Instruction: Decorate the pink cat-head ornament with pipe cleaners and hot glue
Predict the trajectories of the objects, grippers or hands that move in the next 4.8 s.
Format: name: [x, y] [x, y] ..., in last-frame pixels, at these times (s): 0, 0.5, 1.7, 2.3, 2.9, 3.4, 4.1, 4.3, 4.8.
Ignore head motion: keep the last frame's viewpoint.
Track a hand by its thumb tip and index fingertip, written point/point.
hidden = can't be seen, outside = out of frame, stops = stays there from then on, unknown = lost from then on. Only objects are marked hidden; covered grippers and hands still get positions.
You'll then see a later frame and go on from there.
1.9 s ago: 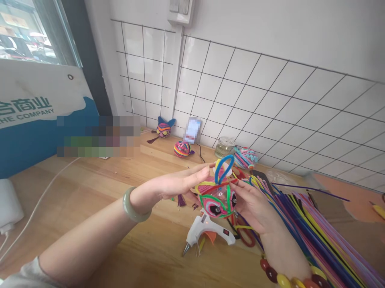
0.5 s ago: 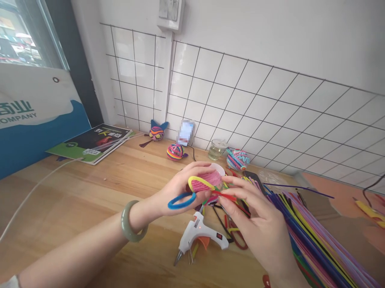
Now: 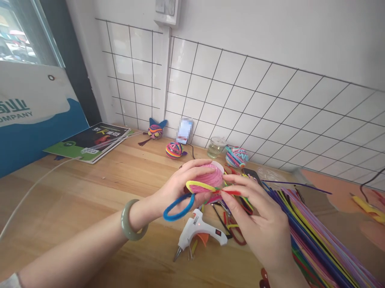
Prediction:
pink cat-head ornament: [205, 185] [192, 167] [186, 162] [186, 162] [190, 169] [193, 173] [202, 201] [202, 205] [202, 224]
red-handled scissors: [233, 229] [233, 229] [233, 229] [233, 229] [234, 224] [245, 227] [246, 225] [245, 232] [238, 239]
short red pipe cleaner: [226, 192] [201, 156] [189, 146] [189, 146] [195, 154] [199, 157] [214, 181] [215, 184] [221, 205]
left hand: [209, 197]/[218, 169] [195, 162]/[196, 150] [186, 153]/[189, 152] [186, 152]/[188, 149] [190, 159]/[193, 159] [197, 163]/[199, 161] [208, 183]/[207, 193] [210, 185]/[212, 195] [211, 207]/[212, 214]
right hand: [226, 194]/[222, 195] [229, 183]/[228, 196] [240, 212]/[237, 217] [243, 242]/[245, 253] [244, 231]/[239, 220] [242, 230]/[239, 214] [236, 226]/[233, 197] [238, 228]/[231, 206] [236, 231]/[226, 217]

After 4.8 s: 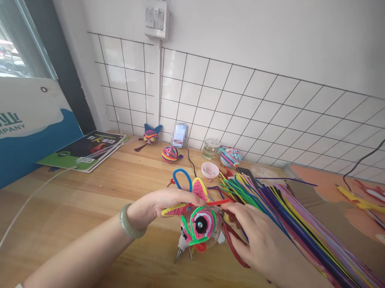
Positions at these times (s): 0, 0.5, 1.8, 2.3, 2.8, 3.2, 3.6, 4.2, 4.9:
pink cat-head ornament: [199, 222] [199, 228] [195, 212] [193, 200] [202, 215] [205, 220] [204, 219] [202, 216] [199, 209]
red-handled scissors: [230, 232] [229, 232] [233, 222] [228, 225] stops
short red pipe cleaner: [215, 203] [218, 210] [199, 196] [196, 184] [212, 203] [210, 207] [210, 205] [210, 202] [204, 197]
left hand: [206, 206]/[207, 212] [207, 213]/[210, 218] [201, 195]/[207, 202] [196, 180]/[195, 195] [212, 199]/[210, 208] [213, 212]/[211, 215] [212, 211]/[208, 213] [208, 204]/[202, 209] [206, 198]/[202, 204]
right hand: [231, 226]/[221, 214] [232, 224]/[221, 217] [237, 224]/[231, 216] [223, 225]/[220, 230] [221, 210]/[218, 210] [215, 205]/[215, 212] [212, 203]/[215, 212] [214, 200]/[211, 204] [224, 194]/[220, 203]

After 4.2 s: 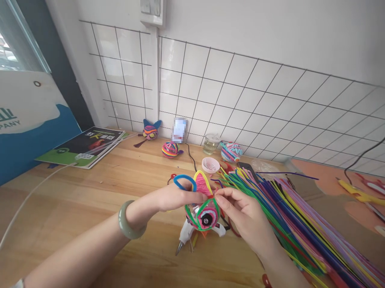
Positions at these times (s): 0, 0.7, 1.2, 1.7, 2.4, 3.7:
pink cat-head ornament: [203, 210] [199, 203] [191, 180] [196, 193] [200, 192] [192, 176]
red-handled scissors: [230, 220] [230, 220] [230, 220] [230, 220] [230, 220] [238, 215]
short red pipe cleaner: [211, 197] [205, 191] [193, 171] [202, 178] [204, 185] [195, 168]
left hand: [208, 199]/[203, 204] [206, 192]/[202, 199] [195, 173]/[190, 179] [200, 173]/[200, 185] [205, 191]/[203, 188] [196, 175]/[194, 172]
right hand: [215, 195]/[212, 199] [225, 188]/[221, 198] [222, 205]/[225, 220] [214, 182]/[210, 181] [212, 187]/[210, 189] [241, 222]/[239, 213]

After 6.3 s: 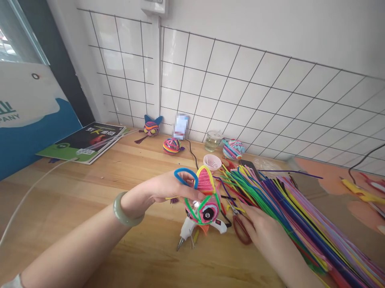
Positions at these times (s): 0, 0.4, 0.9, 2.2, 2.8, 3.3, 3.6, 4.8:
pink cat-head ornament: [203, 206] [208, 205] [206, 200] [196, 170] [189, 166] [197, 177] [206, 177] [203, 179]
white hot glue gun: [194, 226] [194, 226] [194, 226] [198, 218] [240, 184] [230, 165] [236, 164] [246, 167]
short red pipe cleaner: [206, 194] [212, 197] [210, 196] [196, 166] [190, 160] [196, 167] [203, 165] hidden
left hand: [208, 199]/[202, 198] [211, 208]/[210, 202] [211, 211]/[214, 200] [197, 171]/[198, 165] [191, 164]/[190, 159] [187, 152]/[200, 167] [194, 173]/[208, 165] [212, 185]/[211, 166]
right hand: [241, 214]/[236, 207] [225, 201]/[220, 201] [221, 198]/[219, 203] [208, 221]/[206, 220] [243, 189]/[232, 195] [220, 167]/[220, 166] [225, 166]/[226, 166] [227, 171]/[224, 171]

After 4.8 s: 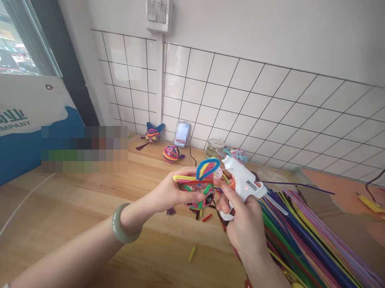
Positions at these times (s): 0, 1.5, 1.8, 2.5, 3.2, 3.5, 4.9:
pink cat-head ornament: [199, 191] [189, 182] [187, 179] stops
white hot glue gun: [242, 182] [255, 185] [244, 193] [245, 198] [246, 198] [249, 196] [251, 196]
left hand: [207, 199]/[208, 177] [194, 175]/[193, 169] [193, 177]/[195, 168] [194, 182]/[196, 168] stops
right hand: [224, 183]/[222, 183] [233, 191]/[230, 195] [235, 199]/[235, 200] [235, 205]/[231, 195] [237, 205]/[233, 196] [241, 203]/[236, 202] [241, 201]/[235, 205]

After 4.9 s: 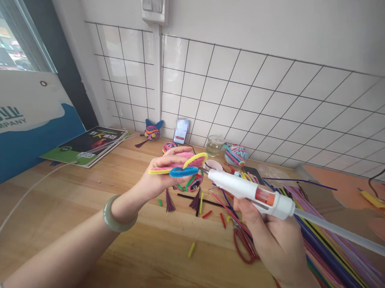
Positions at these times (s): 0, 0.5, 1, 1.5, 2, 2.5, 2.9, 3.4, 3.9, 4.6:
pink cat-head ornament: [186, 174] [182, 170] [184, 173] [198, 199] [199, 203] [200, 209] [200, 205] [203, 201] stops
white hot glue gun: [251, 193] [245, 187] [195, 219] [197, 226] stops
short red pipe cleaner: hidden [189, 161] [191, 165] [207, 192] [208, 197] [209, 202] [208, 199] [211, 191] stops
left hand: [191, 179]/[192, 165] [184, 168]/[187, 152] [184, 171]/[189, 156] [200, 195]/[207, 182] [203, 200]/[212, 183] [203, 207]/[212, 193] [205, 199]/[212, 192] [206, 213]/[217, 187] [206, 210]/[212, 193] [204, 209]/[213, 190]
right hand: [240, 198]/[235, 202] [250, 187]/[235, 202] [194, 218]/[205, 231] [214, 203]/[217, 188] [216, 200]/[215, 195] [212, 202]/[211, 201] [214, 199]/[209, 197] [217, 192]/[210, 182] [217, 192]/[209, 183] [217, 193]/[208, 187]

